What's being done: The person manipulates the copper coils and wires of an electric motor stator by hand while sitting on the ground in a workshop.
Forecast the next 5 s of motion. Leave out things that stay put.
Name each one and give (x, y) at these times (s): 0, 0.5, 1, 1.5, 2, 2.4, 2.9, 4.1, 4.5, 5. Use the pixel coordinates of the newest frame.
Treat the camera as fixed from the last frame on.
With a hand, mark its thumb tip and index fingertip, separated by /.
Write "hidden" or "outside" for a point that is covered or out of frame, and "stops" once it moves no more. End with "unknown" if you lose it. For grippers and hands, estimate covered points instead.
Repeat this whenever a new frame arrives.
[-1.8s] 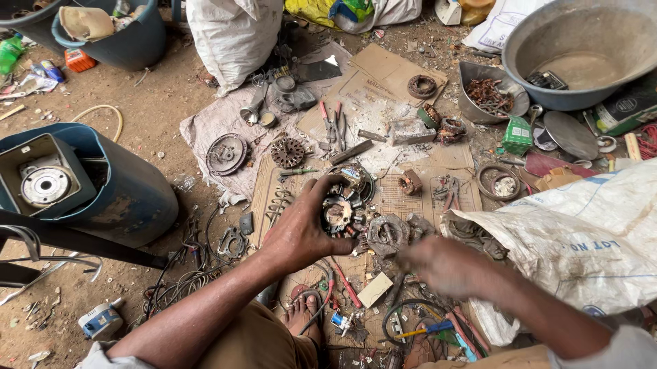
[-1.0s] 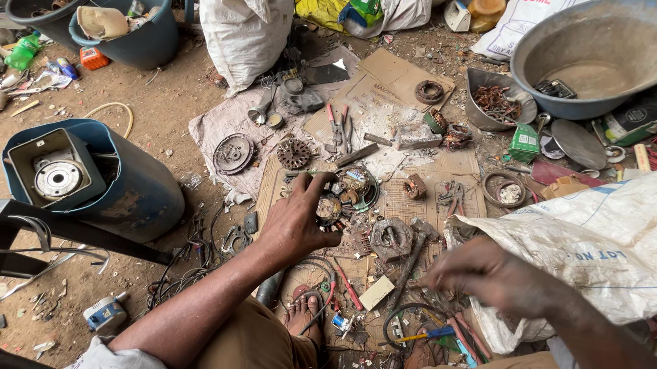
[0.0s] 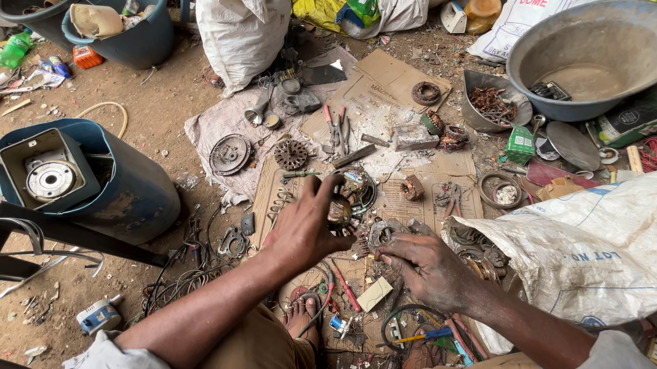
round toothed motor stator with copper coils: (339, 212) (347, 219) (346, 230) (333, 219) (346, 206) (338, 212) (343, 236) (342, 227) (349, 229) (347, 229)
left hand: (347, 250)/(329, 181) (346, 205)/(347, 193) (356, 232)/(354, 202) (351, 215)/(336, 203) (365, 200)/(346, 195) (355, 200)/(341, 196) (362, 229)/(350, 222) (361, 225)/(341, 217) (364, 218)/(349, 211) (367, 225)/(348, 207)
right hand: (390, 262)/(377, 252) (382, 282)/(379, 278) (427, 229)/(419, 222) (410, 276)/(396, 256) (388, 208)/(380, 205) (401, 269)/(396, 269) (407, 252)/(404, 237) (420, 252)/(407, 247) (384, 266)/(381, 249) (401, 249)/(393, 245)

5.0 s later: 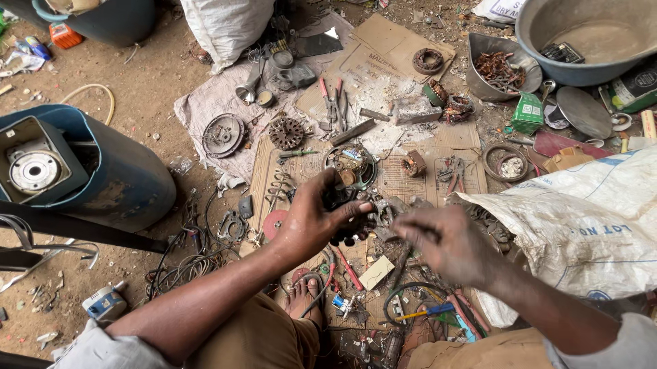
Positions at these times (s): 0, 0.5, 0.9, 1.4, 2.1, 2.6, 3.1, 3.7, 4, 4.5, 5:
round toothed motor stator with copper coils: (347, 213) (339, 204) (347, 205) (344, 203) (350, 205) (344, 203) (344, 199) (350, 211) (348, 201) (347, 201) (350, 207)
left hand: (368, 208)/(348, 189) (363, 202)/(343, 194) (363, 193)/(347, 190) (362, 190)/(344, 184) (365, 195)/(350, 186) (364, 192)/(349, 182) (362, 193)/(342, 185) (371, 202)/(352, 192) (363, 184)/(348, 181) (364, 192)/(348, 180) (365, 195)/(354, 182)
right hand: (404, 232)/(397, 228) (429, 236)/(421, 229) (393, 243)/(388, 220) (400, 250)/(387, 243) (394, 251)/(388, 225) (402, 248)/(395, 243) (418, 267)/(410, 263) (407, 211)/(398, 210) (400, 248)/(388, 244) (406, 270)/(399, 253) (402, 209)/(396, 208)

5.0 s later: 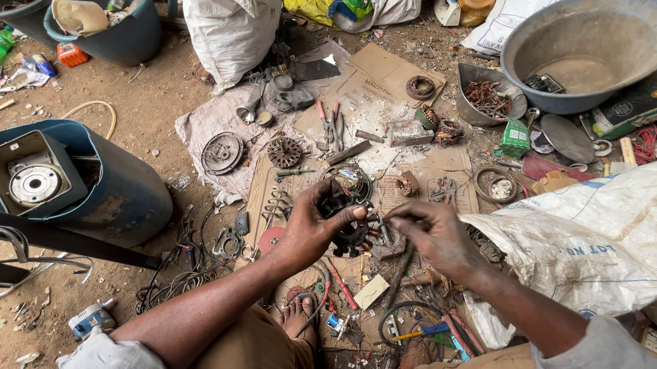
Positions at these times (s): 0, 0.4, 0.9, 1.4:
left hand: (360, 211)/(350, 199) (352, 207)/(342, 207) (353, 202)/(337, 194) (364, 223)/(348, 207)
right hand: (395, 225)/(389, 225) (408, 231)/(400, 227) (398, 259)/(386, 244) (409, 243)/(402, 239)

